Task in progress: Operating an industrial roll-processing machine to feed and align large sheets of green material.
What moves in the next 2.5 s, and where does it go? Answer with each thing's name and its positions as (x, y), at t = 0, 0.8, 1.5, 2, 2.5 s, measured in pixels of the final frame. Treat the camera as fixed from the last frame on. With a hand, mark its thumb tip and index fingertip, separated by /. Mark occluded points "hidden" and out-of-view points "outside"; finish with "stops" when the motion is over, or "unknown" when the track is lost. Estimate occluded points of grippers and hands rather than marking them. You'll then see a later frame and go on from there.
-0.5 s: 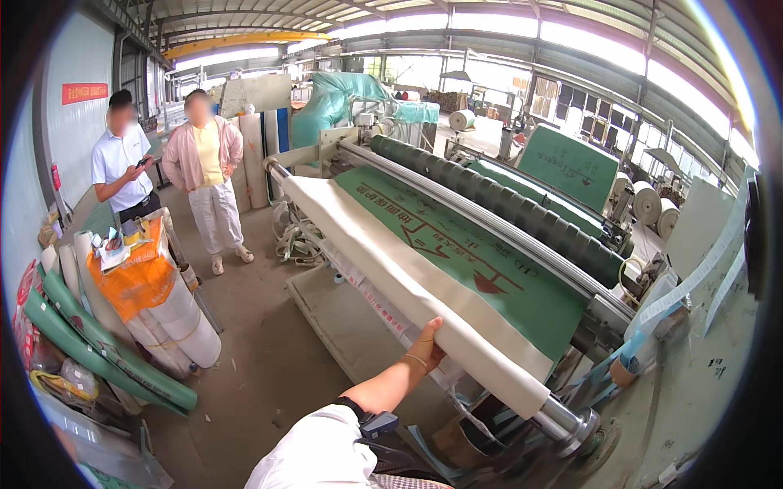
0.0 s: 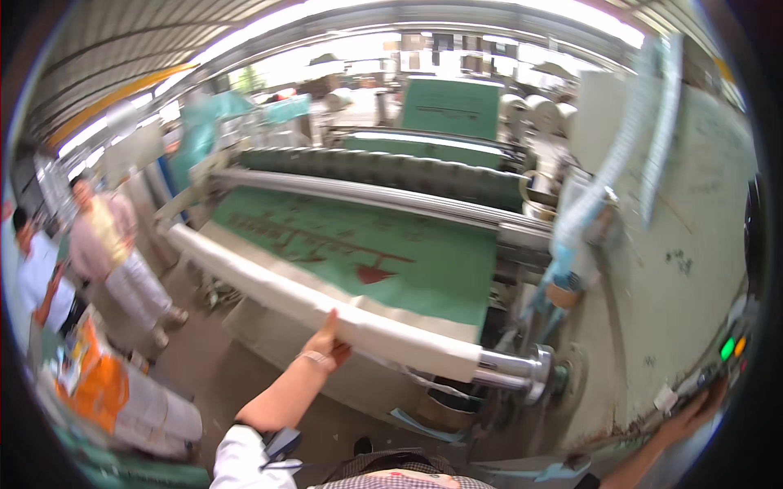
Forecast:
left hand: (334, 310)/(347, 324) (394, 287)/(393, 269) (306, 446)/(304, 436) (316, 438)/(315, 429) (330, 440)/(329, 432)

